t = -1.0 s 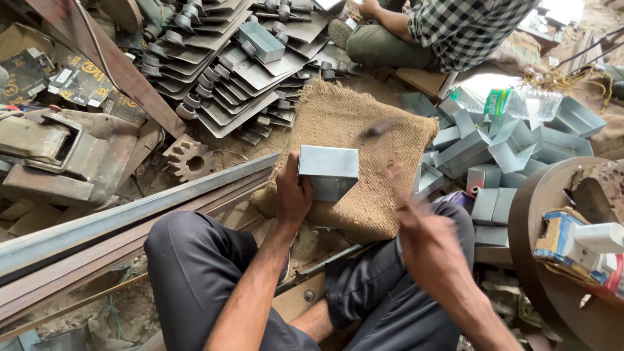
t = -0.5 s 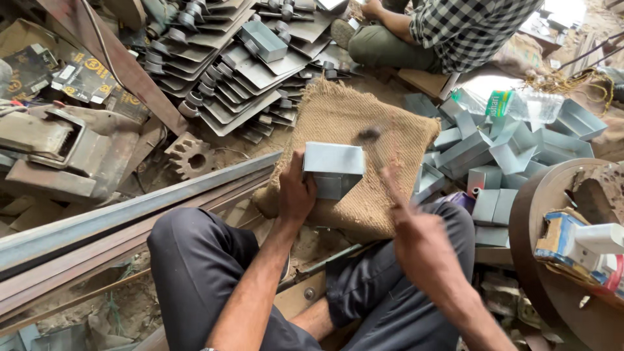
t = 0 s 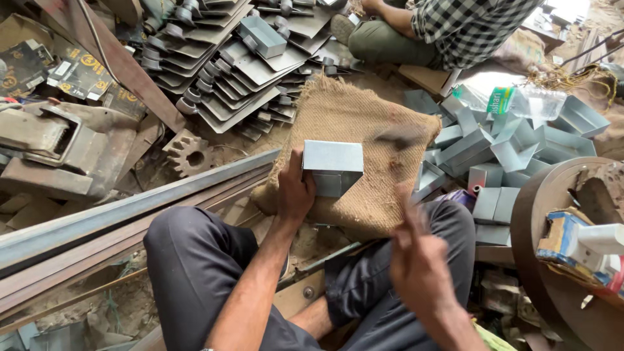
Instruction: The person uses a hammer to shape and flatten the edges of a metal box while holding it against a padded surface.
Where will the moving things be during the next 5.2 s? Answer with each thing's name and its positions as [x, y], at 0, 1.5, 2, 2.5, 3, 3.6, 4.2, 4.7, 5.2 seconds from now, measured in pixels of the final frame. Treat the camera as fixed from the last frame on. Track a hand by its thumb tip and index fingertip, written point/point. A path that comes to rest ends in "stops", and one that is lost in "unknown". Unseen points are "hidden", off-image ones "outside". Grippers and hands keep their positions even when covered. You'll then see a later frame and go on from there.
ball-peen hammer: [405, 190] [370, 262] [404, 207] [420, 216] [405, 186] [386, 205] [387, 216] [493, 224] [393, 211]
blue-grey sheet metal box: [332, 166] [337, 165] [340, 165] [329, 177] stops
left hand: [307, 169]/[307, 151] [312, 170]/[305, 148] [313, 169]/[312, 152] [335, 164]/[335, 156] [330, 171]/[335, 164] [332, 175]/[330, 165] [330, 168]/[331, 156] [331, 163]/[330, 160] [337, 163]/[334, 167]
right hand: [395, 232]/[411, 188] [375, 294]/[380, 261] [395, 243]/[408, 210] [420, 258]/[434, 220] [404, 222]/[421, 181] [392, 242]/[414, 201] [382, 251]/[394, 214] [449, 251]/[506, 229] [392, 254]/[410, 218]

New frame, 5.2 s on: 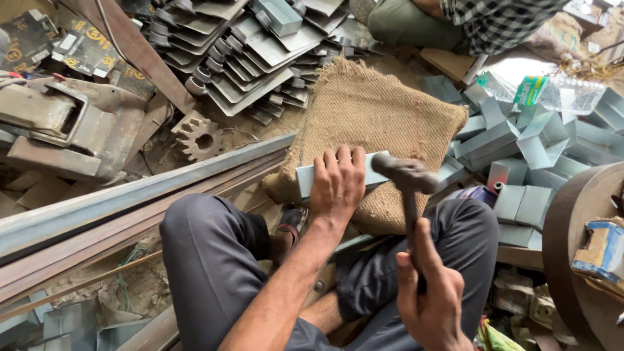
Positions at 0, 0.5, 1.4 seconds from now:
ball-peen hammer: [410, 213] [449, 222] [372, 246]
blue-grey sheet metal box: [343, 175] [337, 171] [333, 165]
left hand: [351, 157]/[346, 161] [348, 174]/[335, 151] [350, 140]/[320, 118]
right hand: [407, 257]/[430, 221] [435, 266]/[463, 229] [379, 282]/[381, 247]

